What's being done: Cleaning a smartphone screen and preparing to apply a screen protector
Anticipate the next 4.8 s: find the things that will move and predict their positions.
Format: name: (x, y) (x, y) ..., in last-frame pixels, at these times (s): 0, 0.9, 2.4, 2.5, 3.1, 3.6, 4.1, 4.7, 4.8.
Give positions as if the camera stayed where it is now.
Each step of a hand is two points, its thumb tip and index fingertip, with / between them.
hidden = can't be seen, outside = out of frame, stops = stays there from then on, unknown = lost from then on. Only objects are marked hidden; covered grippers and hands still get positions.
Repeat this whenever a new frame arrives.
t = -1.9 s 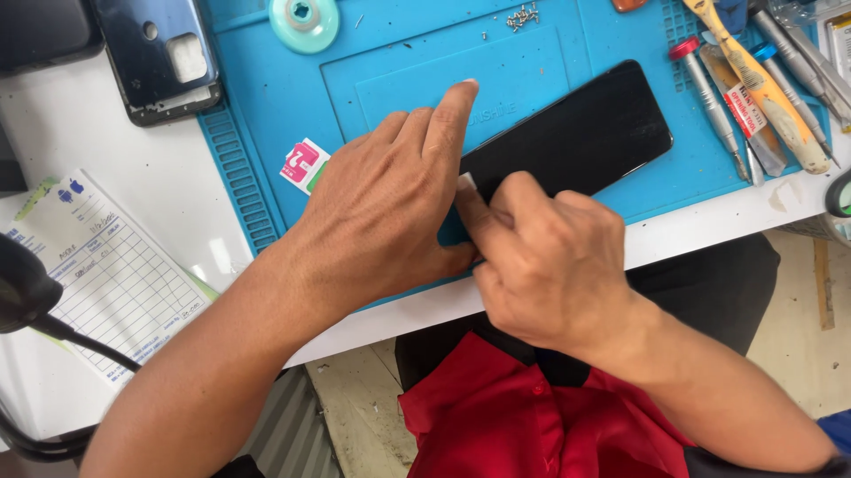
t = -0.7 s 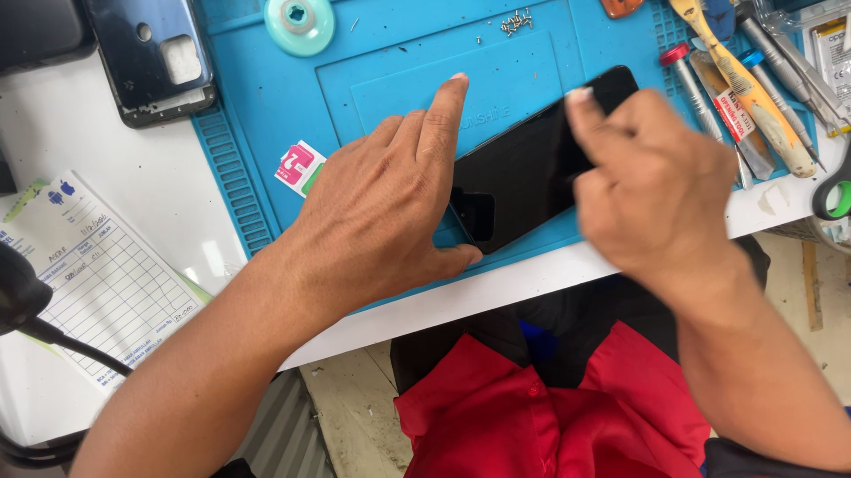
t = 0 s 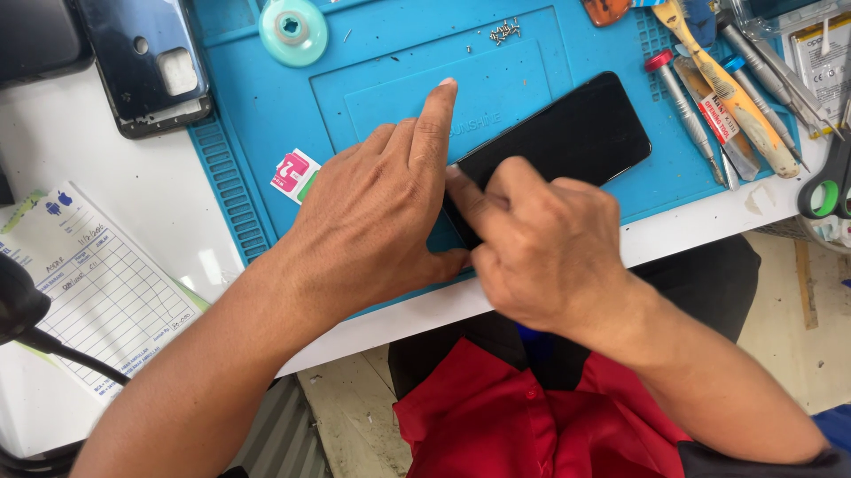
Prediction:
small white cleaning wipe: (453, 169) (608, 80) (605, 79) (614, 79) (459, 176) (591, 105) (620, 106) (447, 206) (449, 208)
left hand: (460, 262)/(447, 84) (471, 257)/(448, 85) (472, 258)/(444, 80) (472, 257)/(444, 80) (458, 239)/(450, 80) (473, 259)/(447, 80) (474, 257)/(451, 79) (443, 236)/(451, 82) (447, 236)/(451, 82)
right hand: (491, 232)/(448, 163) (645, 147)/(610, 79) (653, 141)/(610, 78) (660, 136)/(615, 78) (484, 241)/(451, 174) (637, 166)/(592, 101) (661, 175)/(620, 105) (480, 264)/(441, 208) (482, 266)/(444, 209)

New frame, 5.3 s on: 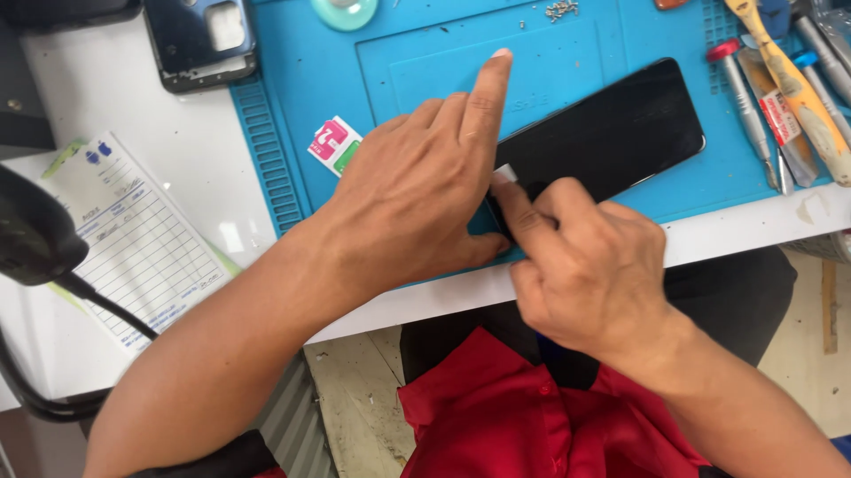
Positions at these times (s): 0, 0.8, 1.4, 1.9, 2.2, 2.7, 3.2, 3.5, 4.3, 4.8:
small white cleaning wipe: (505, 174) (594, 111) (645, 81) (671, 114) (521, 178) (686, 96) (601, 153) (512, 190) (685, 125) (518, 202)
left hand: (497, 230)/(503, 56) (501, 246)/(503, 54) (505, 246)/(504, 57) (505, 245)/(505, 57) (495, 240)/(506, 57) (506, 244)/(504, 56) (504, 249)/(506, 59) (495, 231)/(509, 60) (507, 247)/(506, 60) (492, 233)/(509, 58)
right hand: (540, 249)/(497, 173) (603, 193)/(572, 122) (673, 158)/(638, 81) (682, 185)/(652, 116) (539, 251)/(512, 176) (722, 176)/(685, 96) (621, 227)/(588, 153) (539, 261)/(505, 190) (713, 205)/(679, 126) (542, 275)/(510, 205)

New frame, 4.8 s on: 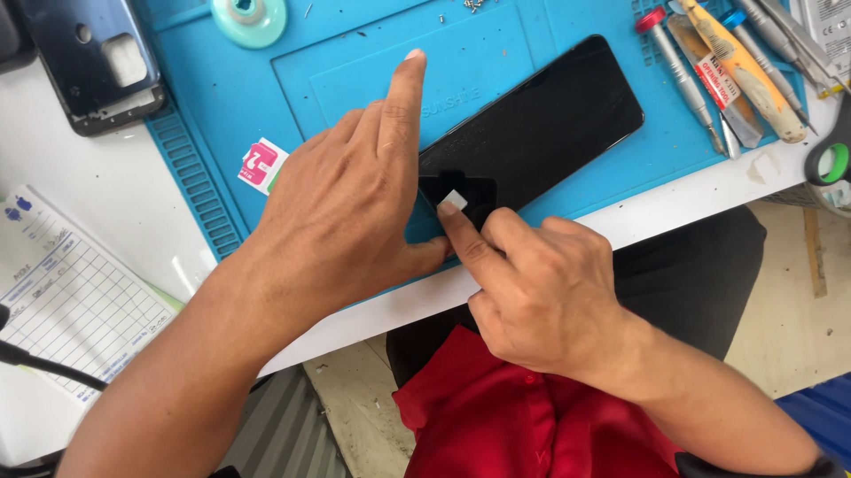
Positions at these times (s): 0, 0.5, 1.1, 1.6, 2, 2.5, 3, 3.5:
small white cleaning wipe: (455, 202) (614, 105) (555, 149) (459, 219) (572, 161) (633, 114) (637, 120) (685, 134)
left hand: (437, 235)/(414, 57) (453, 247)/(414, 58) (453, 246)/(414, 58) (447, 237)/(415, 57) (453, 247)/(415, 59) (454, 244)/(417, 58) (456, 245)/(418, 57) (217, 58)/(185, 56)
right hand: (490, 272)/(446, 206) (666, 175)/(613, 105) (586, 223)/(547, 154) (507, 282)/(455, 221) (622, 219)/(573, 156) (666, 167)/(633, 111) (646, 119)/(645, 112) (704, 134)/(697, 126)

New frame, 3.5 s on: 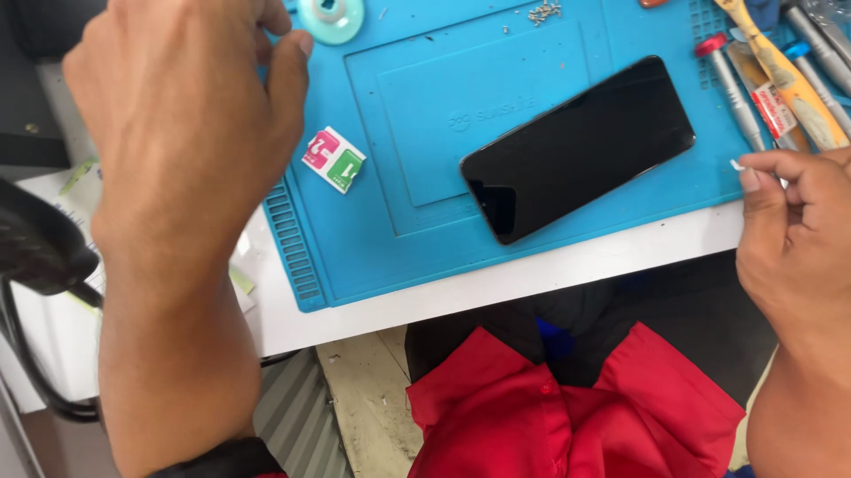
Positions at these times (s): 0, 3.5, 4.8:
small white cleaning wipe: (737, 165) hidden (751, 185)
screen protector in clear applicator tray: hidden (773, 227) (690, 282)
yellow and white pull strip: hidden (768, 249) (651, 292)
left hand: (306, 54)/(280, 50) (595, 231)/(609, 149) (583, 200)/(582, 184)
right hand: (757, 166)/(750, 158) outside (809, 372)/(590, 247)

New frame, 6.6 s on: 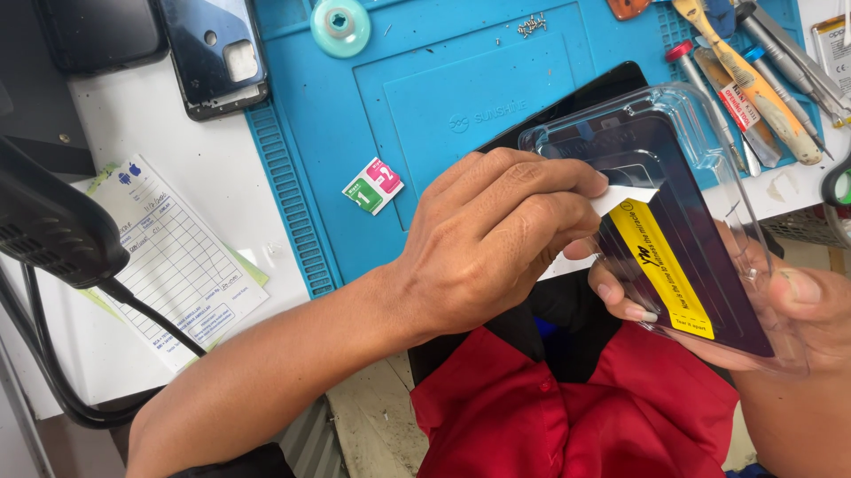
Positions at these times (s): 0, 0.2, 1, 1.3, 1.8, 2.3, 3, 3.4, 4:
screen protector in clear applicator tray: (662, 232) (662, 235) (646, 256) (642, 256) (638, 252) (665, 251) (646, 198) (669, 181) (723, 176)
yellow and white pull strip: (652, 255) (651, 257) hidden hidden hidden (668, 274) (643, 243) (656, 223) (695, 221)
left hand: (585, 204)/(583, 217) (588, 215)/(585, 221) (586, 273)/(580, 278) (587, 275)/(578, 277) (580, 273)/(575, 274) (604, 244)/(599, 235) (590, 226)/(585, 221) (607, 250)/(606, 245) (616, 282)/(619, 276)
right hand: (784, 287)/(656, 265) (771, 293)/(627, 237) (641, 385)/(654, 231) (638, 383)/(649, 230) (632, 377)/(651, 229) (755, 314)/(610, 248) (742, 242)/(617, 206) (763, 227)/(653, 187) (819, 218)/(682, 153)

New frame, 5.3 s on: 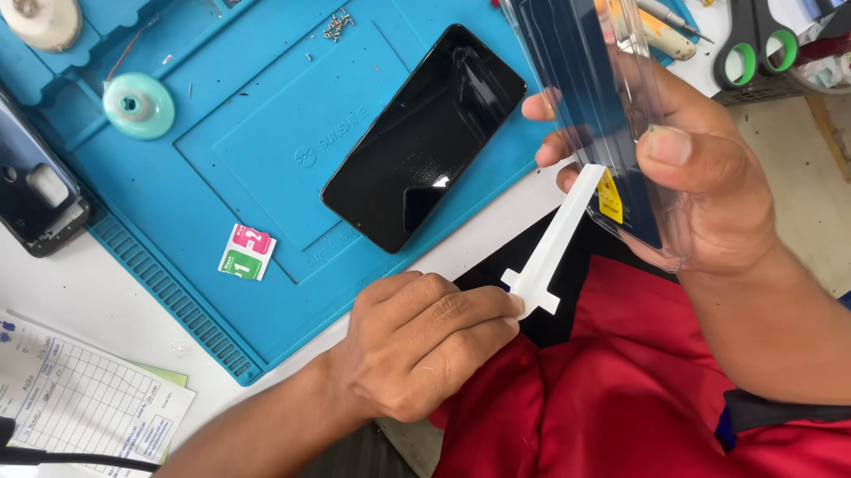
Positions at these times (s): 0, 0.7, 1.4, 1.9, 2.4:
screen protector in clear applicator tray: (598, 113) (644, 100) (730, 118) (648, 79) (624, 60)
yellow and white pull strip: (565, 228) (568, 252) (723, 218) (626, 187) (626, 200)
left hand: (495, 325)/(509, 322) (497, 328)/(512, 323) (676, 284)/(683, 272) (591, 271)/(592, 264) (602, 270)/(600, 275)
right hand: (654, 150)/(566, 66) (637, 118)/(578, 95) (749, 187)/(677, 74) (645, 52)/(579, 56) (721, 115)/(576, 47)

